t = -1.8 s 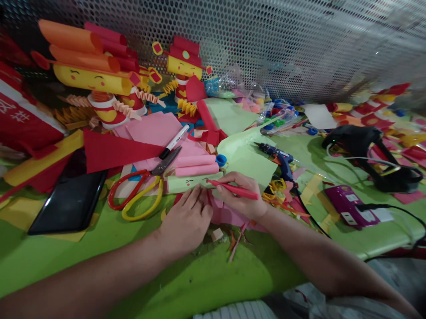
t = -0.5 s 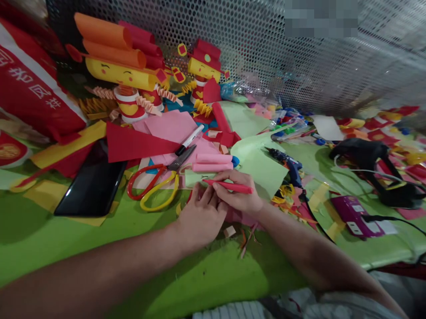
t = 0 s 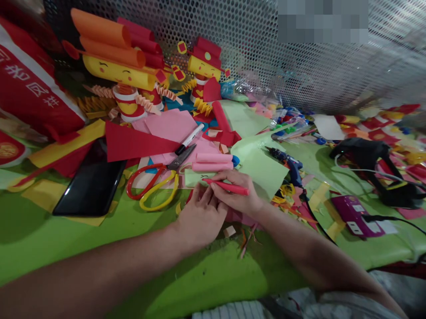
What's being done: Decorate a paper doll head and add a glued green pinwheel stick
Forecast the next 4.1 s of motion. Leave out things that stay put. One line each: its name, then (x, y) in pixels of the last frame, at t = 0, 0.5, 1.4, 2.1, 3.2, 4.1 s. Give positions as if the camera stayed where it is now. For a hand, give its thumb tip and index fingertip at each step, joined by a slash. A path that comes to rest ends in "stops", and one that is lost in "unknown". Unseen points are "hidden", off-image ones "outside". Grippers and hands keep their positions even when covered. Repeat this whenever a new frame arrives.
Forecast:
red marker pen: (227, 187) (227, 188) (225, 187) (228, 187) (228, 187) (253, 189)
right hand: (213, 185)/(211, 185) (213, 186)/(210, 186) (213, 185)/(209, 184) (214, 184)/(212, 185) (214, 185)/(212, 185) (237, 184)/(236, 185)

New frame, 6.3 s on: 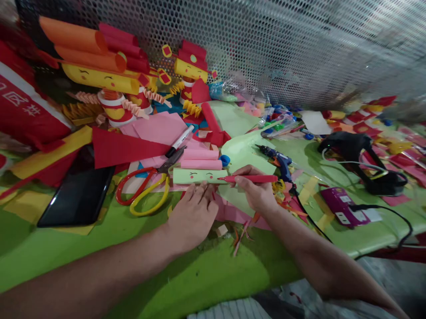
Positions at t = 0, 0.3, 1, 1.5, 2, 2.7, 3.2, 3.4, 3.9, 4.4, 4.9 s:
red marker pen: (248, 179) (244, 179) (246, 176) (250, 177) (251, 181) (244, 183) (243, 182) stops
green and pink paper doll head: (200, 167) (198, 162) (200, 169) (203, 161) (205, 162) stops
left hand: (208, 209)/(212, 201) (209, 210)/(211, 203) (175, 175)/(165, 186) (188, 171)/(178, 180) unknown
right hand: (234, 177)/(234, 178) (232, 179)/(230, 178) (231, 177)/(232, 178) (236, 176)/(234, 177) (236, 178)/(235, 178) (227, 182)/(229, 179) stops

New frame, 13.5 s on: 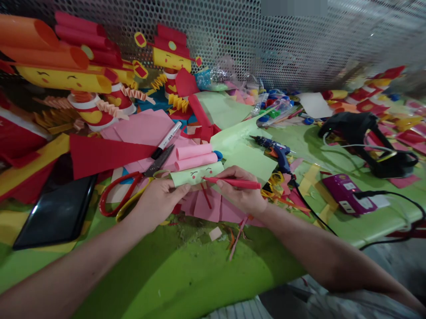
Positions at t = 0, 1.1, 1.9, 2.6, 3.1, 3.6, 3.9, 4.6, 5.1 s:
red marker pen: (233, 183) (231, 182) (232, 182) (233, 182) (234, 181) (232, 182) (232, 182) (232, 182) (247, 174)
left hand: (193, 187)/(193, 198) (193, 188)/(194, 196) (194, 188)/(195, 198) (192, 188)/(191, 201) (192, 189)/(193, 198) (193, 189)/(193, 199) (193, 188)/(194, 197) (193, 189)/(193, 199) (194, 186)/(198, 186)
right hand: (216, 183)/(216, 180) (215, 183)/(215, 180) (215, 183)/(215, 180) (216, 182)/(218, 180) (218, 181)/(219, 180) (214, 184)/(216, 181) (215, 183)/(215, 179) (215, 182)/(215, 180) (231, 172)/(229, 165)

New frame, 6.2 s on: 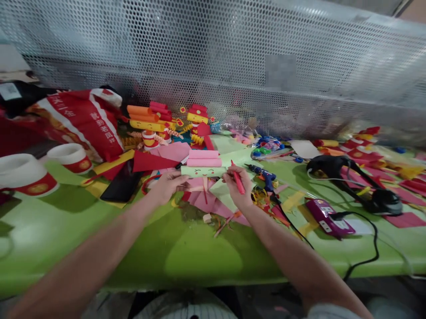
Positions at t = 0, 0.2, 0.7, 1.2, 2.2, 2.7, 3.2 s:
red marker pen: (238, 178) (236, 179) (242, 178) (231, 188) (228, 187) (229, 187) (226, 193)
right hand: (224, 175)/(228, 171) (223, 177)/(226, 172) (231, 173)/(229, 167) (220, 184)/(220, 183) (219, 184)/(218, 183) (219, 184)/(218, 183) (214, 190)/(215, 187)

